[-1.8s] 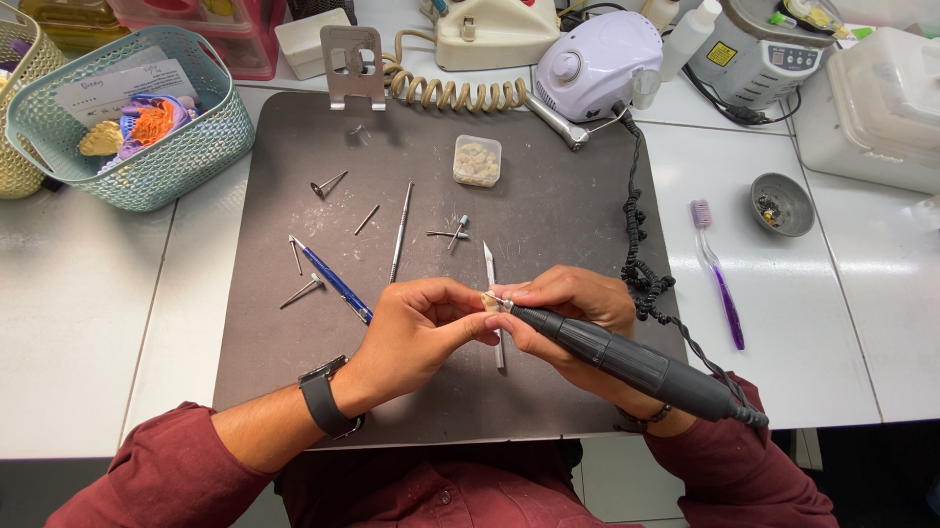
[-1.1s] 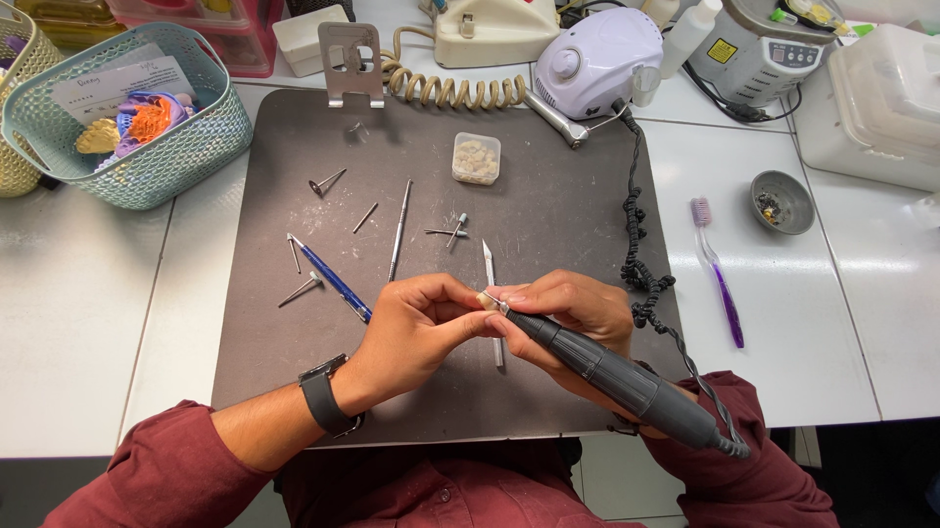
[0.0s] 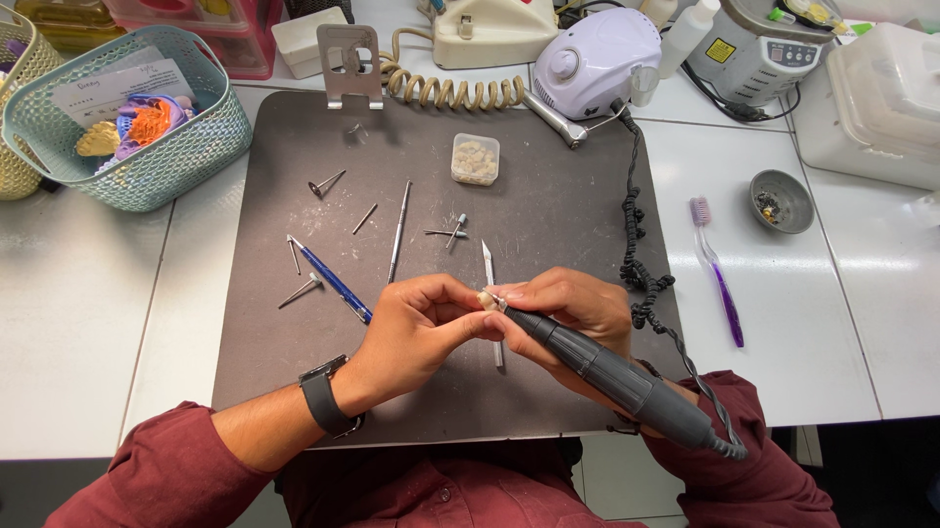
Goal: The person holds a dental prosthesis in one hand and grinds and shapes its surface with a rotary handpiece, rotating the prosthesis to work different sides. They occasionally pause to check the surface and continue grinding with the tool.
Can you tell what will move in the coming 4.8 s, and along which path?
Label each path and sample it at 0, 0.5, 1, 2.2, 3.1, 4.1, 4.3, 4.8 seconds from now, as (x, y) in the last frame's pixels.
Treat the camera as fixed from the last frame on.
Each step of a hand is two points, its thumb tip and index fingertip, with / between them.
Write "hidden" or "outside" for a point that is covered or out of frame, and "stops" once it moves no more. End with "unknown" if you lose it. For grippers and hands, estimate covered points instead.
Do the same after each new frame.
ivory dental bridge prosthesis: (486, 299) (486, 297) (486, 298) (486, 287) (477, 282) (486, 296) stops
black rotary handpiece: (609, 375) (607, 375) (608, 378) (601, 357) (584, 351) (630, 334) (631, 340) (611, 356)
left hand: (484, 318)/(486, 312) (484, 315)/(486, 309) (485, 316)/(487, 310) (484, 304)/(490, 293) (464, 286)/(481, 284) (489, 312)/(486, 301) stops
right hand: (499, 333)/(511, 300) (498, 323)/(512, 298) (497, 332)/(511, 303) (497, 303)/(505, 283) (496, 298)/(508, 260) (519, 301)/(524, 275) (515, 315)/(526, 296) (501, 323)/(509, 300)

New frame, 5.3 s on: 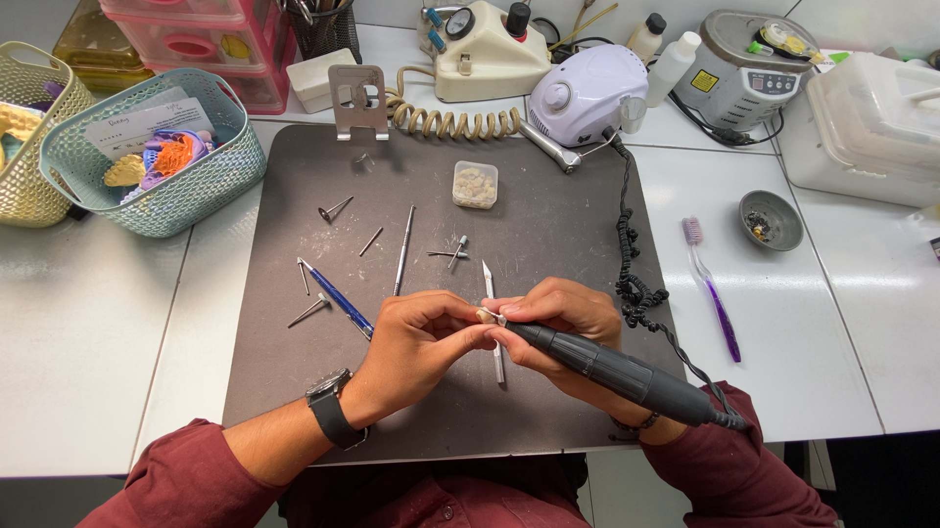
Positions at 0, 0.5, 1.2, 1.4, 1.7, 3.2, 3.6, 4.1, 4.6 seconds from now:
black rotary handpiece: (611, 371) (611, 373) (618, 380) (618, 383) (620, 375) (613, 374) (607, 375) (605, 376) (651, 359)
left hand: (486, 333)/(485, 323) (484, 331)/(485, 323) (488, 333)/(498, 320) (487, 334)/(498, 323) (486, 334)/(499, 321) (485, 329)/(501, 309) (482, 331)/(494, 298) (486, 327)/(499, 304) (476, 325)/(483, 303)
right hand: (500, 338)/(510, 316) (499, 335)/(510, 316) (510, 338)/(520, 316) (506, 347)/(516, 322) (508, 337)/(518, 318) (530, 292)/(540, 267) (516, 316)/(541, 279) (516, 320)/(534, 282) (536, 316)/(518, 301)

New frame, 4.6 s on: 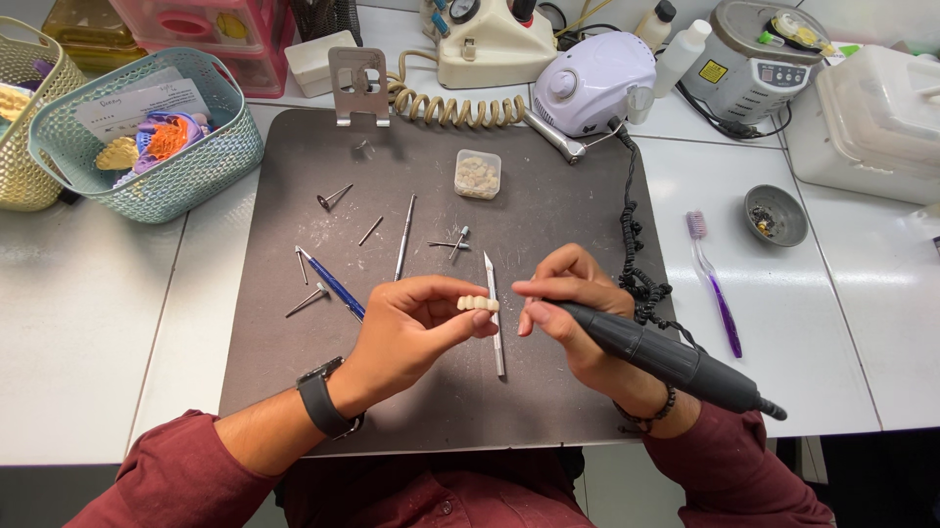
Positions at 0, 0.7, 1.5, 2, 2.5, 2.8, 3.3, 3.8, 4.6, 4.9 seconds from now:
black rotary handpiece: (652, 353) (631, 351) (579, 421) (572, 423) (578, 420) stops
left hand: (476, 317)/(484, 295) (469, 299)/(477, 293) (481, 324)/(466, 320) (481, 325)/(464, 323) stops
right hand: (536, 308)/(519, 293) (523, 321)/(530, 303) (490, 334)/(511, 323) (484, 346)/(501, 328) (489, 337)/(506, 322) (483, 344)/(500, 326) stops

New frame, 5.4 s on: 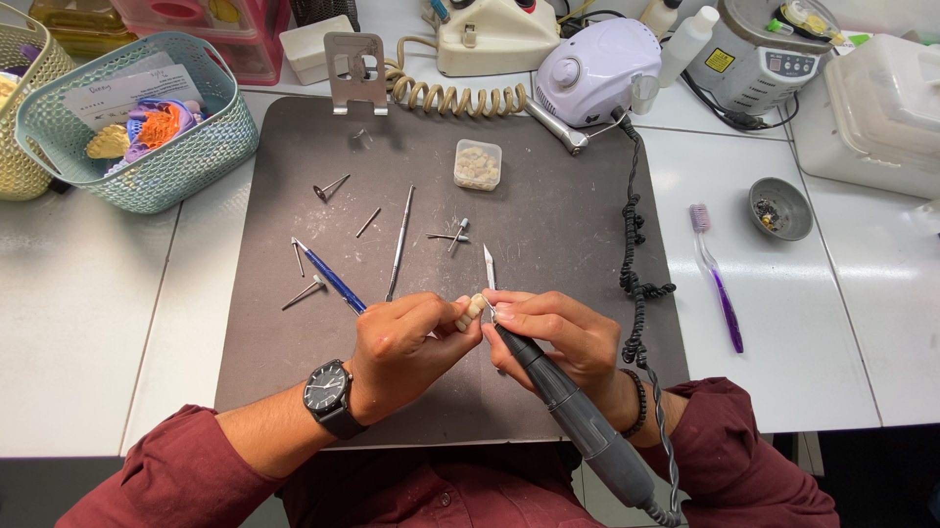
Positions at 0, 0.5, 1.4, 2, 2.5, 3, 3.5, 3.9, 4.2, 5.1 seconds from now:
black rotary handpiece: (574, 412) (578, 404) (625, 373) (596, 401) (590, 402) (581, 412) (581, 409) (607, 397) (604, 398) (582, 410)
left hand: (477, 314)/(453, 323) (480, 313)/(454, 321) (480, 309)/(490, 284) (478, 313)/(478, 297) (477, 315)/(476, 304) (478, 314)/(471, 307) (478, 312)/(475, 299) (474, 311)/(483, 281) (473, 312)/(482, 282) (474, 313)/(475, 297)
right hand: (483, 334)/(499, 317) (485, 337)/(498, 312) (520, 316)/(534, 298) (499, 325)/(518, 309) (494, 328)/(511, 311) (494, 324)/(510, 311) (489, 331)/(505, 313) (503, 329)/(517, 311) (496, 333)/(512, 313) (492, 327)/(509, 312)

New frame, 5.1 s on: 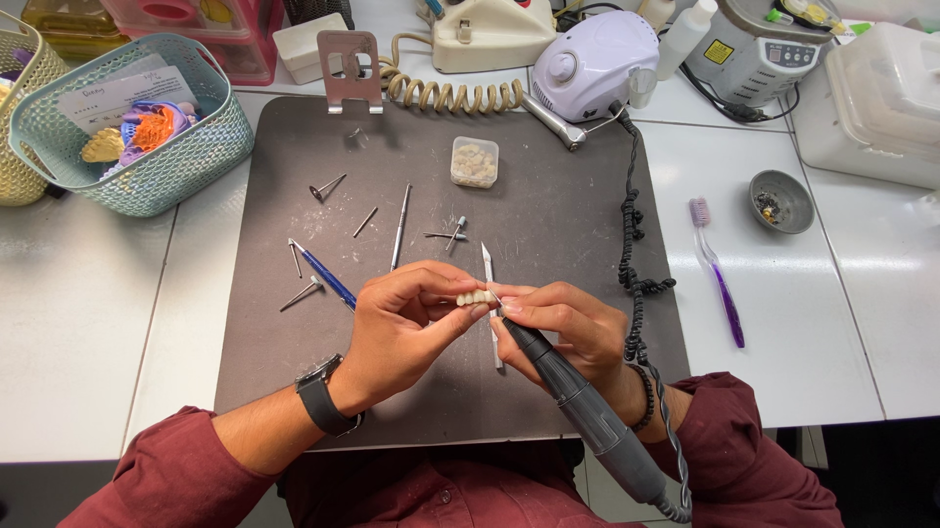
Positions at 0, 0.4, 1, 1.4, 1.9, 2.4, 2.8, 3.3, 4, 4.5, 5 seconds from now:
black rotary handpiece: (583, 406) (587, 400) (622, 365) (623, 368) (633, 349) (630, 348) (585, 402) (583, 403) (581, 406) (591, 400) (610, 377)
left hand: (474, 311)/(475, 294) (475, 307)/(479, 287) (474, 306)/(486, 274) (474, 305)/(481, 278) (468, 300)/(472, 277) (473, 304)/(474, 281) (480, 315)/(467, 304) (477, 317)/(473, 302) (478, 318)/(472, 304) (477, 316)/(465, 305) (472, 304)/(470, 284)
right hand: (491, 324)/(508, 309) (494, 320)/(509, 303) (512, 320)/(522, 302) (508, 320)/(519, 304) (522, 306)/(534, 290) (522, 305)/(533, 286) (495, 323)/(514, 306) (490, 330)/(508, 311) (490, 325)/(507, 307) (494, 325)/(511, 307) (517, 302)/(535, 287)

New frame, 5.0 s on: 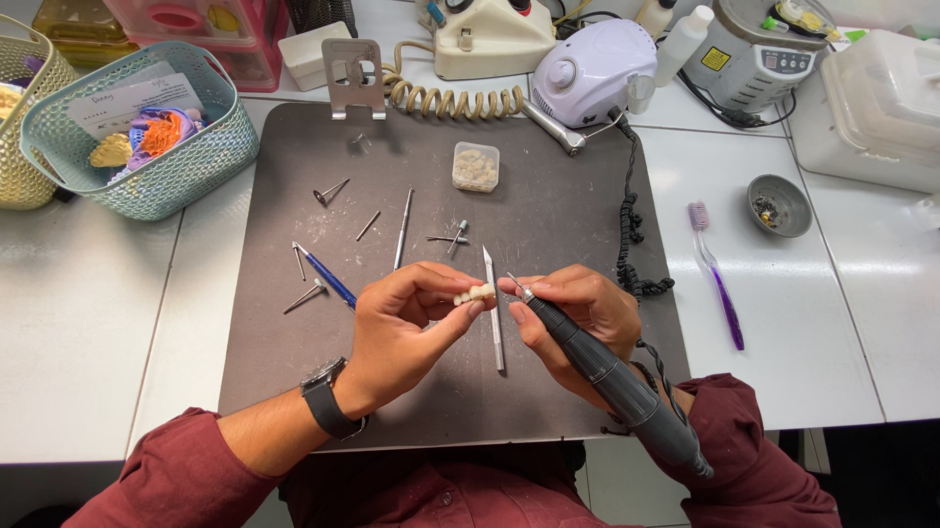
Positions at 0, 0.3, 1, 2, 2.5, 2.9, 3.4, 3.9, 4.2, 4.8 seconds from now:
ivory dental bridge prosthesis: (473, 295) (476, 292) (480, 275) (479, 280) (483, 279) (490, 288) (487, 307) stops
black rotary handpiece: (611, 380) (606, 383) (596, 373) (596, 379) (593, 380) (594, 377) (625, 339) (621, 371) (613, 378) (609, 376)
left hand: (473, 307)/(471, 287) (475, 304)/(475, 281) (466, 290)/(474, 262) (466, 296)/(476, 271) (467, 297)/(478, 270) (479, 310)/(491, 282) (490, 330)/(499, 281) (487, 332)/(491, 295) stops
right hand: (518, 306)/(536, 290) (511, 315)/(530, 295) (508, 303)/(527, 286) (509, 308)/(526, 289) (506, 306)/(526, 289) (506, 303)/(525, 286) (515, 318)/(519, 299) (507, 329)/(522, 307) (499, 341)/(512, 314) (496, 332)/(510, 310)

